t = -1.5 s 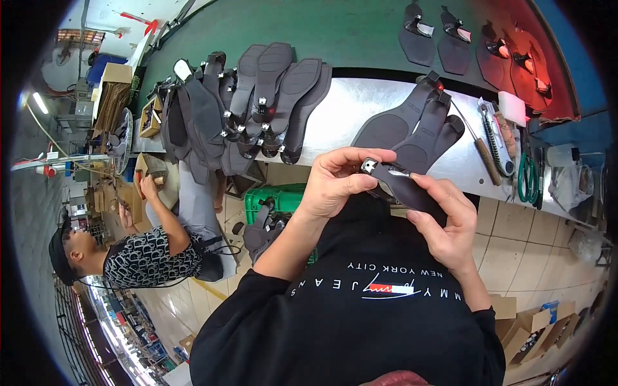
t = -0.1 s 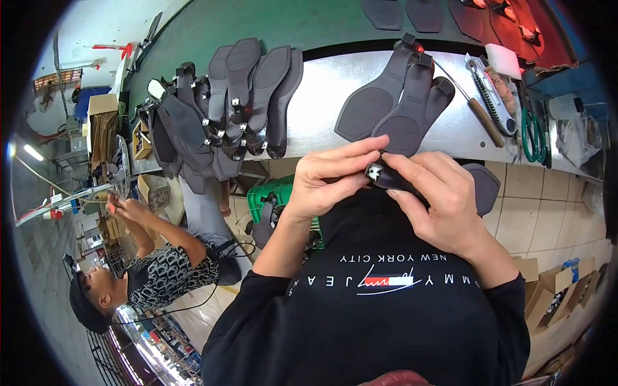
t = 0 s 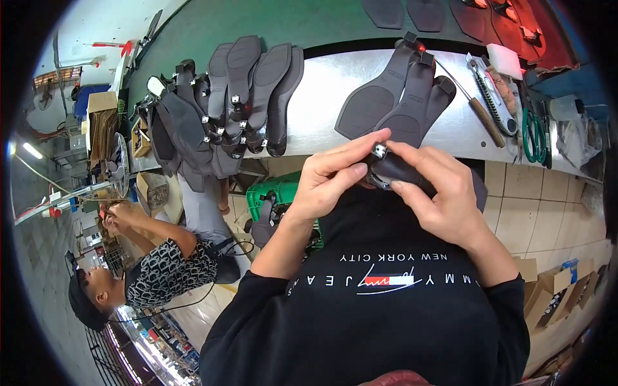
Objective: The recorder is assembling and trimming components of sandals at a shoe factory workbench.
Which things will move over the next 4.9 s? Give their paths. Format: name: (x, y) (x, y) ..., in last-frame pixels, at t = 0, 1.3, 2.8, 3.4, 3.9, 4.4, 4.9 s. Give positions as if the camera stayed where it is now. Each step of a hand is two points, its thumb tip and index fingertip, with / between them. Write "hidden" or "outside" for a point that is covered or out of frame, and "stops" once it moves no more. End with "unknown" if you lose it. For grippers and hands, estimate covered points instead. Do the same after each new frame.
black sandal sole with heel: (417, 176) (409, 169) (389, 117) (379, 84) (398, 95) (418, 122) (422, 133)
thin metal tool with wooden handle: (474, 103) (474, 103) (492, 113) (392, 162) (396, 152) (392, 165) (369, 181)
left hand: (361, 168)/(377, 140) (360, 158)/(371, 130) (318, 142)/(327, 127) (334, 123)/(347, 124) (344, 124)/(358, 130) (300, 127)/(354, 142) (272, 131)/(343, 142)
right hand: (404, 184)/(399, 155) (394, 189)/(392, 177) (464, 100)/(466, 88) (408, 169)/(395, 126) (398, 162)/(389, 137) (393, 170)/(380, 155) (383, 186)/(374, 180)

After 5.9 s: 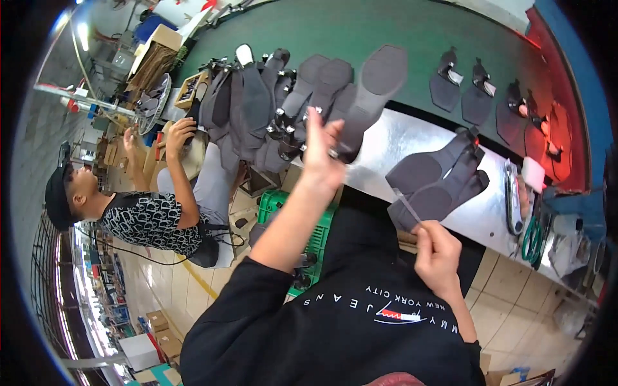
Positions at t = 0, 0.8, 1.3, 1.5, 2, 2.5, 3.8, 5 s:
black sandal sole with heel: (368, 98) (349, 116) stops
black sandal sole with heel: (445, 83) (433, 83) (443, 76) (480, 127) (438, 211) (430, 229) (428, 245) (428, 238)
thin metal tool with wooden handle: (418, 220) (491, 188) (503, 201) stops
left hand: (315, 108)/(350, 121) (444, 74)/(436, 58) (452, 77)/(449, 65) (474, 123)/(474, 106) (411, 207)/(418, 185) (402, 218)/(410, 195) (390, 229)/(416, 215) (397, 223)/(418, 204)
right hand: (420, 232)/(418, 232) (491, 199)/(495, 187) (500, 206)/(506, 188) (512, 216)/(518, 199) (452, 235)/(479, 224) (430, 250)/(446, 217) (425, 253)/(435, 226) (414, 250)/(417, 237)

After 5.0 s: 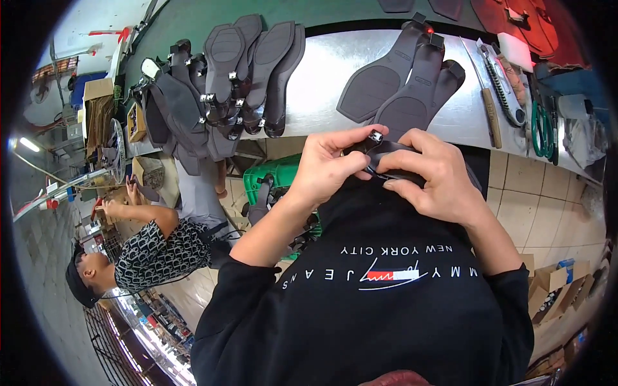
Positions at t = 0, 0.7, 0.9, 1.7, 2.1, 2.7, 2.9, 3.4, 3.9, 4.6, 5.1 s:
black sandal sole with heel: (410, 162) (406, 168) (407, 171) (400, 178) (358, 87) (395, 74) (408, 78) (423, 107) (424, 117) (333, 61) (351, 54)
thin metal tool with wooden handle: (486, 93) (486, 93) (486, 93) (486, 93) (481, 79) (383, 158) (388, 150) (379, 163) (383, 149) (381, 149) (377, 151)
left hand: (364, 159)/(380, 128) (352, 141)/(370, 110) (355, 150)/(377, 135) (374, 168)/(379, 164) (290, 121)/(302, 103) (337, 109)/(353, 109) (345, 111)/(359, 116) (308, 108)/(358, 125) (273, 118)/(355, 129) (309, 92)/(344, 114) (302, 80)/(349, 86)
right hand: (395, 184)/(391, 169) (389, 178)/(390, 162) (396, 171)/(404, 159) (394, 177)/(403, 171) (482, 81)/(485, 66) (392, 164)/(381, 118) (390, 157)/(381, 123) (380, 165)/(370, 137) (390, 157)/(384, 154) (387, 158)/(388, 157) (382, 168)/(376, 156)

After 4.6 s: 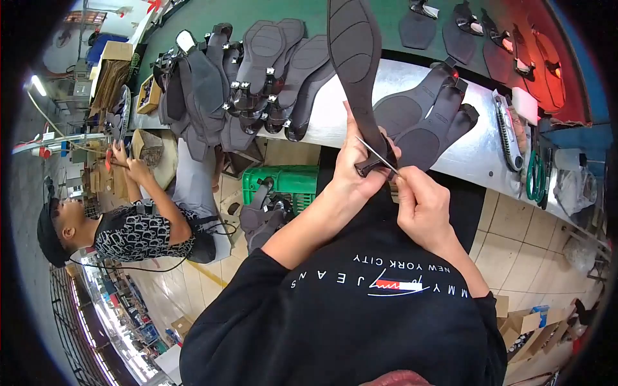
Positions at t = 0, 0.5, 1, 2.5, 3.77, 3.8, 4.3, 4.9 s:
black sandal sole with heel: (359, 82) (376, 79) (386, 113) (355, 92) (249, 63) stops
black sandal sole with heel: (418, 24) (418, 24) (418, 24) (418, 24) (411, 17) (413, 16) (455, 18) (427, 159)
thin metal tool with wooden handle: (395, 172) (392, 173) (425, 152) (418, 166) (484, 117) (485, 117) (492, 132) (492, 132)
left hand: (341, 106)/(369, 134) (336, 93)/(376, 109) (383, 128)/(400, 132) (399, 160)/(396, 113) (412, 7)/(401, 2) (414, 9)/(403, 4) (431, 23)/(429, 9) (376, 146)/(383, 117)
right hand: (400, 180)/(401, 180) (394, 188)/(391, 176) (403, 162)/(404, 137) (420, 168)/(405, 143) (484, 131)/(486, 111) (483, 132)/(486, 112) (508, 142)/(505, 131) (429, 188)/(448, 166)

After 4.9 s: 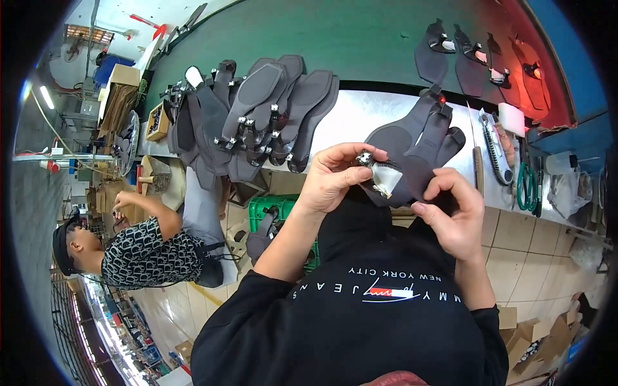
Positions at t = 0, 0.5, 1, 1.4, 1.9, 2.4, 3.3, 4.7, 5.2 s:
black sandal sole with heel: (410, 183) (405, 190) (407, 192) (414, 202) (422, 208) (431, 211) (419, 202) (416, 208) (419, 213)
left hand: (366, 174)/(372, 148) (369, 181)/(373, 157) (373, 184)/(378, 159) (373, 192)/(382, 168) (364, 199)/(380, 180) (363, 203)/(384, 187) (374, 193)/(388, 164) (373, 183)/(388, 181) (383, 200)/(389, 193)
right hand: (415, 209)/(432, 188) (413, 212)/(415, 179) (414, 213)/(414, 180) (412, 216)/(410, 183) (408, 217)/(408, 190) (405, 218)/(403, 189) (402, 208)/(395, 198) (400, 211)/(407, 200) (399, 209)/(409, 209)

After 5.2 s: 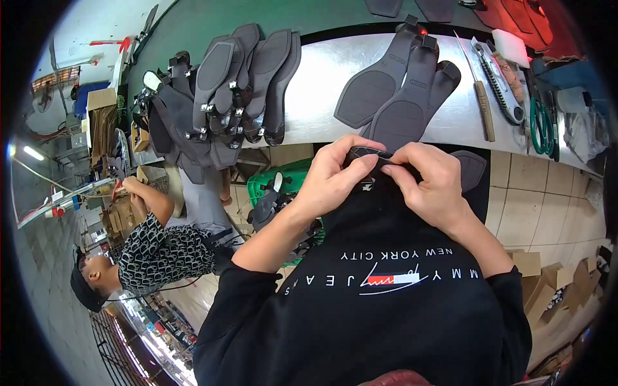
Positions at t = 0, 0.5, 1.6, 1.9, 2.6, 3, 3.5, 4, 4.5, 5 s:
black sandal sole with heel: (415, 169) (415, 169) (380, 73) (386, 73) (396, 91) (404, 93) (322, 79) (346, 74) (348, 96) (334, 78)
thin metal tool with wooden handle: (479, 85) (479, 85) (375, 158) (384, 140) (377, 157) (359, 165) (368, 155) (371, 151) (372, 146) (413, 120)
left hand: (371, 159)/(379, 149) (375, 156)/(372, 153) (333, 111)/(348, 112) (339, 115)/(349, 122) (278, 116)/(332, 126) (281, 113)/(334, 128) (298, 98)/(336, 118) (311, 92)/(354, 96) (351, 103)/(361, 122) (346, 113)/(365, 88)
right hand: (392, 167)/(404, 165) (389, 165)/(394, 159) (384, 161)/(373, 124) (392, 150)/(379, 127) (384, 160)/(374, 156) (371, 174)/(368, 169) (377, 161)/(380, 161) (374, 176)/(373, 155) (357, 155)/(347, 126) (389, 130)/(381, 101)

